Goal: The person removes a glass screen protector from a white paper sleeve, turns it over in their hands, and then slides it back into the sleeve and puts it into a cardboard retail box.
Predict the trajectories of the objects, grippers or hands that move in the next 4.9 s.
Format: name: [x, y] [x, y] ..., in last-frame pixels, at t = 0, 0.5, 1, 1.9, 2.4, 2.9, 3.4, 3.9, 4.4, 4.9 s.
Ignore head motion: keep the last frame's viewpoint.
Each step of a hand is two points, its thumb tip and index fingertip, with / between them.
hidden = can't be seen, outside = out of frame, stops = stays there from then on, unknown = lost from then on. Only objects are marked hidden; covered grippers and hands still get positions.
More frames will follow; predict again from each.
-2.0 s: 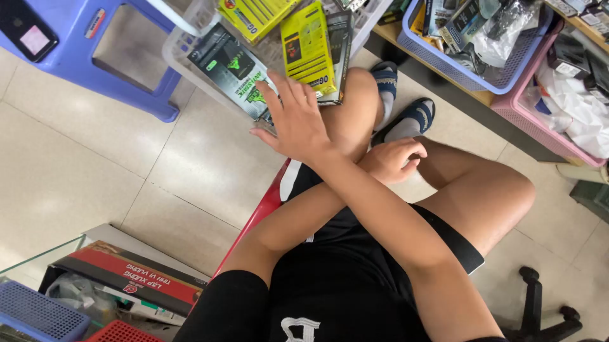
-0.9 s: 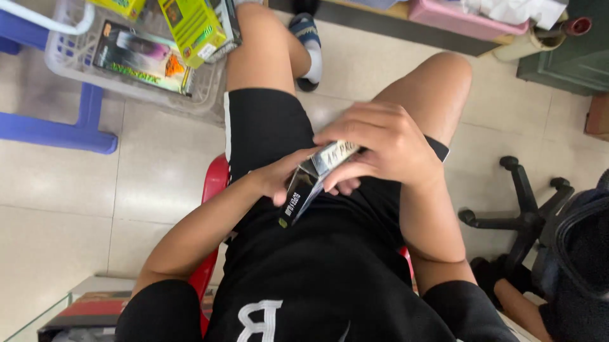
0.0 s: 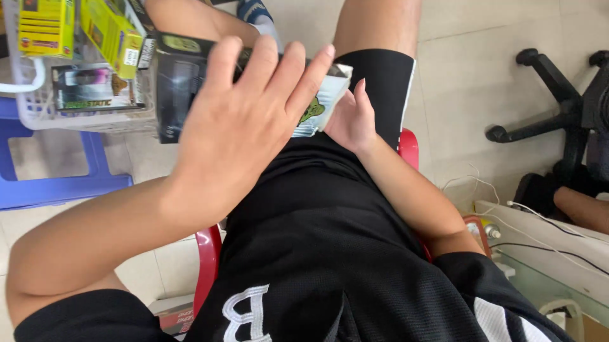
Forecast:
anti-static cardboard retail box: [252, 93] [216, 93] [236, 132] [209, 151] [205, 157] stops
stack of white paper sleeves: hidden [327, 112] [396, 122] [378, 123] [384, 125] [354, 138] stops
white paper sleeve: hidden hidden hidden hidden [393, 120] [412, 112] [364, 80] [308, 172] [288, 140] [301, 129]
left hand: [280, 102]/[334, 42] [245, 103]/[278, 49] [240, 166]/[232, 92] [296, 150]/[275, 97] [360, 129]/[345, 117] [334, 229]/[399, 213] outside [322, 207]/[352, 138] [296, 175]/[330, 126] [305, 168]/[343, 111]
right hand: [365, 82]/[321, 66] [360, 107]/[322, 81] [441, 112]/[439, 85] [416, 117]/[430, 105] [412, 110]/[418, 99] [463, 68]/[453, 76] [427, 16]/[421, 25] [313, 144]/[336, 120] [369, 313]/[355, 288] [449, 312]/[430, 315]

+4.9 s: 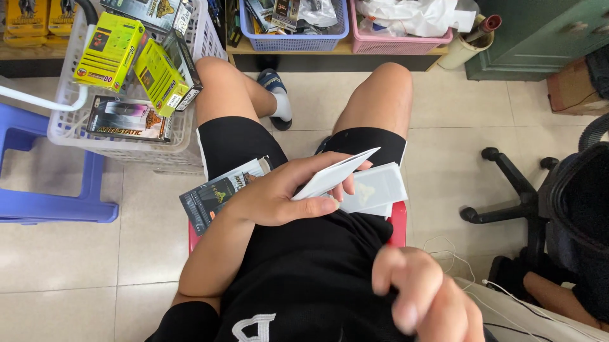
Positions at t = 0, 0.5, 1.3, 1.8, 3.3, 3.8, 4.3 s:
white paper sleeve: [333, 175] [338, 188] [336, 183] [298, 135] [264, 129] [277, 130] [276, 127]
black glass screen protector: hidden hidden hidden [372, 172] [266, 132] [278, 135] [285, 130]
left hand: [335, 205]/[366, 166] [342, 214]/[363, 185] [321, 205]/[338, 177] [303, 143]/[319, 128] [206, 120]/[310, 118] [217, 117]/[312, 108] [238, 104]/[308, 107]
right hand: outside [346, 189]/[360, 166] [350, 181]/[354, 169] [413, 168]/[422, 162] unknown

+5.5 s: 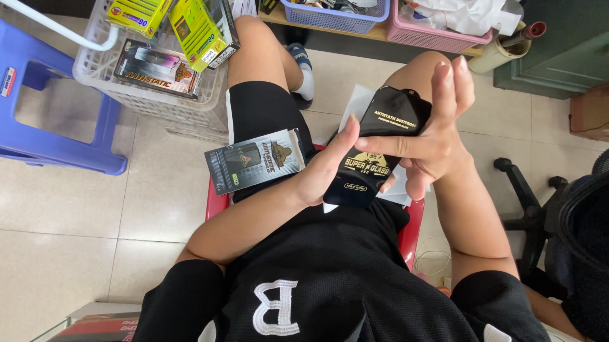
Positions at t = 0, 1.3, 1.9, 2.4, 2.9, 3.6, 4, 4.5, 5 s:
anti-static cardboard retail box: [255, 161] [255, 161] [255, 161] [255, 161] [255, 161] [255, 161] [255, 161] [255, 161] [271, 149]
white paper sleeve: [352, 128] [356, 143] [358, 154] [357, 141] [363, 150] [369, 158] [365, 149] [364, 150] [351, 137]
black glass screen protector: [374, 147] [473, 146] [467, 160] [411, 138] hidden hidden hidden hidden hidden
left hand: [345, 114]/[398, 139] [360, 146]/[361, 138] [362, 161]/[361, 149] [364, 143]/[363, 131] [368, 153]/[368, 140] [370, 162]/[372, 148] [367, 153]/[368, 139] [366, 151]/[367, 140] [315, 165]/[313, 111]
right hand: [412, 200]/[361, 133] [511, 153]/[545, 141] [532, 166]/[567, 158] [457, 152]/[483, 145] [383, 178]/[389, 156] outside outside [442, 298]/[484, 277] [363, 143]/[365, 137]

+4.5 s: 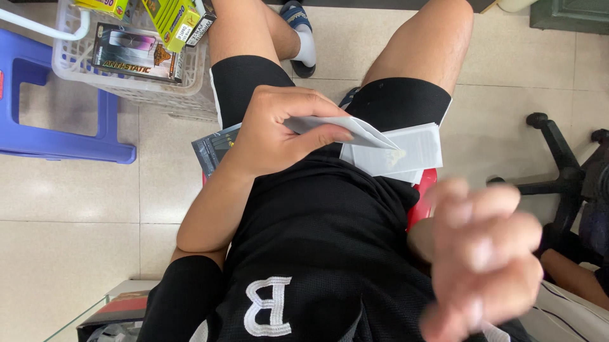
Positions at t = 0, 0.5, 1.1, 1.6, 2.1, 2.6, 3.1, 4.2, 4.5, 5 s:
anti-static cardboard retail box: [217, 148] [250, 132] [277, 122] [277, 125] [281, 130] [287, 130] [292, 127] [266, 123] [250, 126] [250, 126]
white paper sleeve: [343, 131] [342, 112] [335, 129] [348, 138] [361, 142] [341, 125] hidden hidden hidden hidden
white paper sleeve: hidden hidden hidden hidden hidden hidden hidden [420, 137] [369, 158] [338, 139]
left hand: [345, 132]/[345, 119] [303, 146]/[294, 85] [298, 153]/[293, 106] [302, 153]/[292, 109] [310, 162]/[312, 98] [314, 160]/[315, 95] [321, 156]/[315, 92] [311, 140]/[297, 88] [348, 191]/[371, 108] [340, 186]/[366, 150]
right hand: [428, 304]/[472, 289] [355, 117]/[358, 110] [357, 131]/[363, 126] [369, 146]/[380, 141] [382, 145]/[392, 137] [355, 149]/[365, 95] [337, 167]/[336, 124] [449, 125]/[463, 102] [390, 146]/[412, 113] [366, 128]/[387, 111]

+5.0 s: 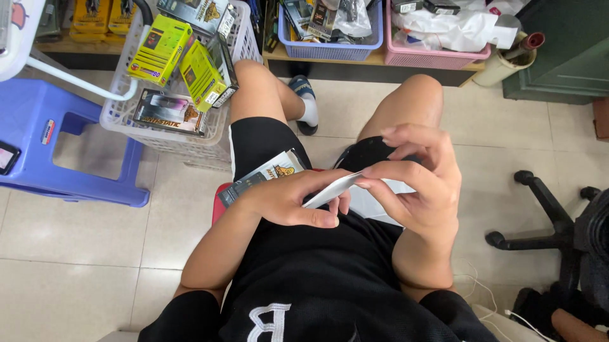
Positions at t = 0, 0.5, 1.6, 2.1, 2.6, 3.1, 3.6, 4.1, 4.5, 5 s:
white paper sleeve: [333, 189] [333, 193] [338, 195] [348, 191] [346, 184] [334, 158] [320, 155] [287, 126] [293, 127] [313, 136]
black glass screen protector: hidden hidden hidden hidden [371, 181] [396, 214] [342, 169] [318, 136] [323, 139] [341, 145]
left hand: [336, 227]/[357, 198] [337, 227]/[363, 181] [338, 226]/[360, 181] [341, 221]/[361, 182] [340, 220]/[360, 172] [325, 180]/[360, 148] [314, 178]/[363, 162] [274, 130]/[337, 133] [279, 132]/[333, 132] [302, 136]/[344, 138]
right hand: [353, 180]/[367, 167] [355, 180]/[369, 170] [366, 205]/[368, 187] [377, 198]/[378, 186] [380, 182]/[385, 170] [434, 197]/[434, 182] [371, 161]/[382, 111] [310, 246]/[284, 203] [312, 240]/[283, 200] [341, 228]/[307, 175]

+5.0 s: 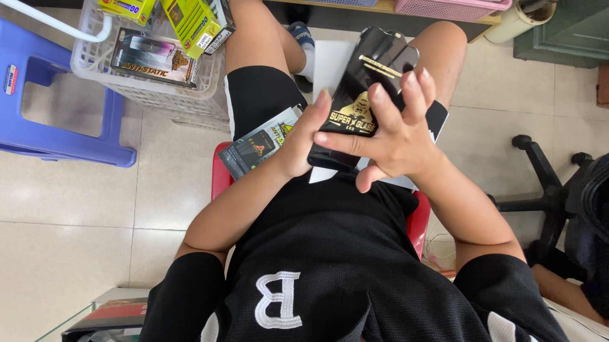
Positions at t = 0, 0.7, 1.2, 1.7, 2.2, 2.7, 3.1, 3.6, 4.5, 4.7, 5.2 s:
anti-static cardboard retail box: [262, 143] [262, 143] [262, 143] [262, 143] [262, 143] [262, 143] [262, 143] [262, 143] [262, 143] [262, 143] [298, 124]
white paper sleeve: [328, 90] [355, 107] [355, 106] [354, 113] [352, 136] [349, 133] [345, 127] [348, 126] [357, 116] [350, 111] [364, 114]
black glass screen protector: [362, 103] [381, 121] [380, 120] [389, 123] [462, 127] [471, 121] [466, 114] [404, 108] hidden hidden hidden
left hand: [317, 89]/[363, 95] [343, 113]/[386, 146] [344, 114]/[389, 140] [349, 127]/[383, 136] [357, 131]/[363, 118] [362, 143]/[359, 118] [358, 134]/[353, 106] [357, 129]/[350, 112] [358, 127]/[354, 107] [326, 124]/[315, 94] [309, 154]/[302, 119]
right hand: [355, 197]/[320, 136] [414, 174]/[380, 93] [436, 140]/[403, 60] [410, 115]/[418, 67] [489, 124]/[512, 109] [532, 131]/[549, 124] [506, 120]/[584, 96] [431, 120]/[478, 100] [362, 116]/[377, 84] [375, 111]/[385, 100] [389, 122]/[404, 113]

